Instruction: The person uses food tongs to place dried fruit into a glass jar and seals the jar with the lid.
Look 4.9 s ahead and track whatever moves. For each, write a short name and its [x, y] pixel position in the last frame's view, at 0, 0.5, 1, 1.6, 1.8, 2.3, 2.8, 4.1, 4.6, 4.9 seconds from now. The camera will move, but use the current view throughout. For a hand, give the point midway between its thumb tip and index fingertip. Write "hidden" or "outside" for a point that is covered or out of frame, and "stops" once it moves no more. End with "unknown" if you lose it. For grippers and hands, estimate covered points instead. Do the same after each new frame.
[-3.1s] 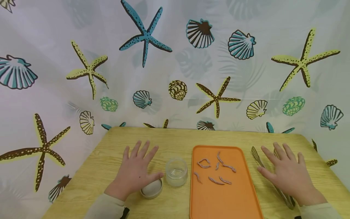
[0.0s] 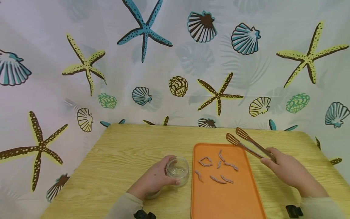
metal food tongs: [257, 151] [245, 152] [234, 160] [234, 164] [233, 165] [232, 165] [232, 164] [217, 166] [212, 170] [214, 168]
dried fruit strip: [206, 158] [206, 158] [206, 158] [206, 158] [206, 158] [206, 158] [205, 158] [185, 158] [181, 164] [178, 171]
right hand: [244, 150] [232, 148] [222, 155] [220, 159] [220, 160] [220, 160] [220, 160] [208, 163] [204, 166] [205, 165]

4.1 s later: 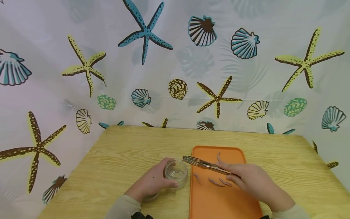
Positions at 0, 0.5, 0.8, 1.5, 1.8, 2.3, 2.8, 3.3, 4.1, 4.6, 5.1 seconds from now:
metal food tongs: [216, 168] [211, 172] [213, 171] [225, 163] [228, 168] [230, 170] [231, 170] [231, 169] [224, 167] [217, 169] [211, 171]
dried fruit strip: [184, 161] [180, 166] [176, 174] [176, 174] [176, 174] [176, 174] [176, 174] [176, 174] [176, 174] [176, 174] hidden
dried fruit strip: [204, 168] [204, 168] [204, 168] [204, 168] [204, 168] [204, 168] [204, 168] [206, 165] [196, 160] [187, 161] [180, 163]
right hand: [207, 165] [203, 169] [204, 167] [216, 161] [217, 163] [219, 166] [220, 166] [221, 166] [215, 164] [209, 165] [203, 168]

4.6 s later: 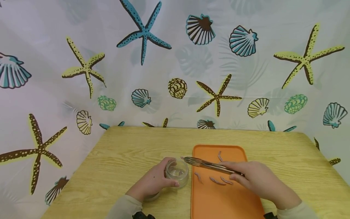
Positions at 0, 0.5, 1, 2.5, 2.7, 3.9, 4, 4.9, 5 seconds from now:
metal food tongs: [217, 167] [211, 170] [213, 167] [237, 159] [241, 159] [245, 163] [245, 163] [238, 160] [235, 160]
dried fruit strip: [187, 160] [180, 163] [178, 172] hidden hidden hidden hidden hidden hidden
dried fruit strip: [220, 156] [220, 156] [220, 156] [220, 156] [220, 156] [222, 157] [221, 156] [212, 151] [209, 151]
right hand: [210, 164] [203, 167] [205, 163] [222, 154] [227, 156] [230, 161] [230, 161] [225, 158] [223, 158]

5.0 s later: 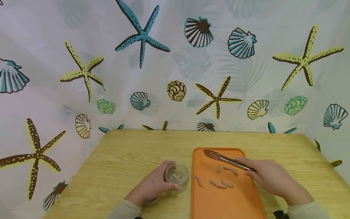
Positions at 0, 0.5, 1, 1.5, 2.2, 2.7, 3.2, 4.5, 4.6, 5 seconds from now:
metal food tongs: [235, 163] [218, 168] [209, 172] [209, 174] [212, 172] [232, 160] [243, 161] [247, 172] stops
dried fruit strip: [208, 154] [188, 157] [179, 164] [177, 166] [176, 175] hidden hidden hidden hidden hidden
right hand: [223, 161] [211, 165] [203, 170] [202, 170] [205, 168] [223, 157] [231, 157] [234, 167] stops

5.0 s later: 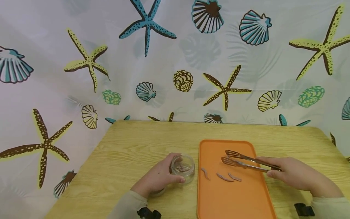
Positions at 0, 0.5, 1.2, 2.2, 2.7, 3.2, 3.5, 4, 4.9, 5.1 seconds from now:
metal food tongs: [256, 165] [253, 161] [230, 163] [220, 170] [226, 166] [235, 167] [234, 172] [237, 173] [236, 169] [236, 167]
short dried fruit strip: [227, 160] [224, 157] [199, 159] [185, 168] hidden hidden hidden hidden hidden hidden
dried fruit strip: [205, 173] [205, 173] [205, 173] [205, 173] [205, 173] [205, 173] [205, 173] [207, 171] [208, 163] [207, 160]
right hand: [242, 161] [239, 158] [220, 159] [210, 165] [215, 162] [223, 161] [222, 165] [223, 165] [223, 163] [223, 161]

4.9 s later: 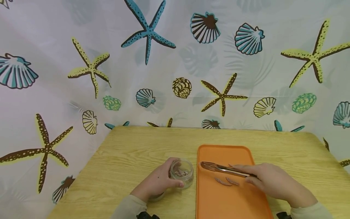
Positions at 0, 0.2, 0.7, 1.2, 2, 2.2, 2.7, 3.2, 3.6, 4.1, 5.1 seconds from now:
metal food tongs: [234, 172] [233, 170] [229, 169] [219, 171] [219, 171] [225, 165] [247, 166] [253, 179] [254, 187] [252, 185] [230, 173]
dried fruit strip: [207, 167] [205, 164] [199, 161] [188, 162] [185, 172] hidden hidden hidden hidden hidden hidden
dried fruit strip: [223, 183] [223, 183] [223, 183] [223, 183] [223, 183] [223, 183] [223, 183] [223, 183] [223, 183] [221, 179] [198, 165]
right hand: [221, 166] [221, 165] [219, 164] [210, 167] [209, 167] [217, 162] [235, 161] [240, 173] [240, 180] [239, 179] [220, 167]

